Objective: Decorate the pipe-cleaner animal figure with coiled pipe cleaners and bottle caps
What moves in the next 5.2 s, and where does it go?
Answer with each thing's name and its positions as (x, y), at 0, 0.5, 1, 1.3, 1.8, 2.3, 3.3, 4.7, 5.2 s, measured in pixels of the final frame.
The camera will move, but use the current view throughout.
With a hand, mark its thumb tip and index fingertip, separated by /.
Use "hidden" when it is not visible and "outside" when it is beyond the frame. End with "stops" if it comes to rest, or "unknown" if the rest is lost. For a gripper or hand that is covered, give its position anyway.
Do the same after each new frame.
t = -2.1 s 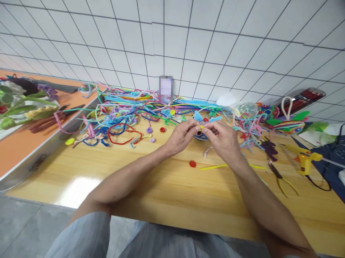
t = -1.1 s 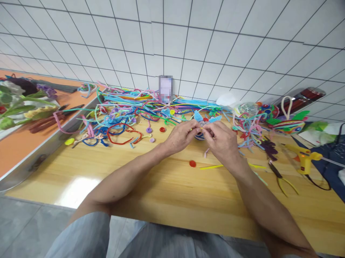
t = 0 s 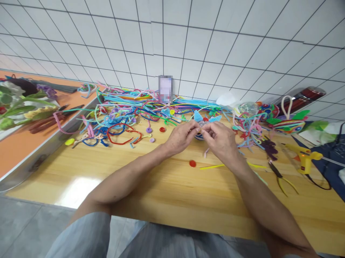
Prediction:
right hand: (202, 130)/(201, 132) (203, 130)/(202, 132) (203, 128)/(203, 131) (205, 129)/(202, 131) (202, 129)/(199, 128) (204, 129)/(201, 130) (205, 126)/(200, 127) (202, 128)/(199, 123) (203, 128)/(199, 124)

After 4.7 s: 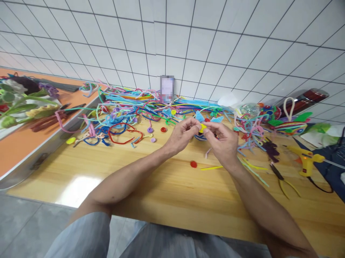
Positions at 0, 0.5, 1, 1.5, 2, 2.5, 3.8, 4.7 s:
yellow pipe cleaner coil: (203, 128) (203, 129) (202, 130) (203, 130) (204, 127) (203, 128) (214, 143) (213, 153)
left hand: (204, 125)/(199, 130) (206, 126)/(200, 130) (205, 125)/(198, 130) (207, 124)/(198, 131) (206, 123)/(200, 130) (206, 126)/(199, 133) (215, 140)/(208, 146) (214, 150)/(209, 156)
right hand: (204, 129)/(201, 124) (205, 129)/(201, 125) (202, 129)/(200, 125) (204, 128)/(202, 126) (205, 127)/(205, 124) (205, 129)/(201, 125) (219, 144)/(215, 138) (216, 153)/(211, 150)

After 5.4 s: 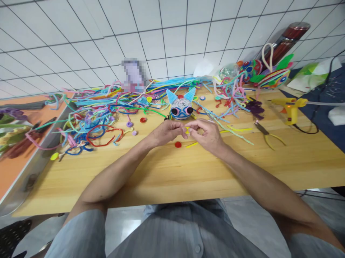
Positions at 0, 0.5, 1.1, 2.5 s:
left hand: (188, 131)/(185, 138) (187, 125)/(184, 132) (187, 130)/(186, 138) (182, 136)/(182, 140)
right hand: (191, 129)/(184, 128) (188, 126)/(188, 123) (188, 129)/(187, 125) (188, 136)/(183, 135)

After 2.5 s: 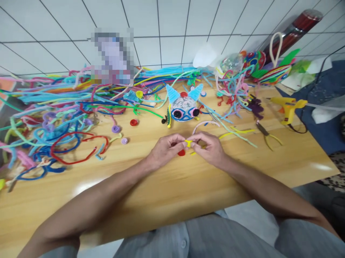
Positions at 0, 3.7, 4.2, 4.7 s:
yellow hot glue gun: (289, 106) (231, 131) stops
right hand: (192, 143)/(187, 142) (216, 137)/(214, 132) unknown

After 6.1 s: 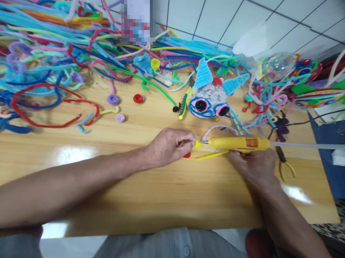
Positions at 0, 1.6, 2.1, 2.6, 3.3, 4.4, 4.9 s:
yellow hot glue gun: (244, 144) outside (327, 149) (339, 148) stops
left hand: (192, 144)/(192, 151) (192, 142)/(192, 147) (194, 142)/(192, 147) (192, 141)/(192, 147) (193, 138)/(194, 143) (194, 141)/(194, 145) (193, 144)/(194, 147)
right hand: (233, 146)/(232, 147) (310, 132)/(319, 131) (307, 149)/(315, 155) (258, 157)/(258, 154) (196, 139)/(199, 139) (198, 141)/(199, 144) (197, 142)/(199, 144)

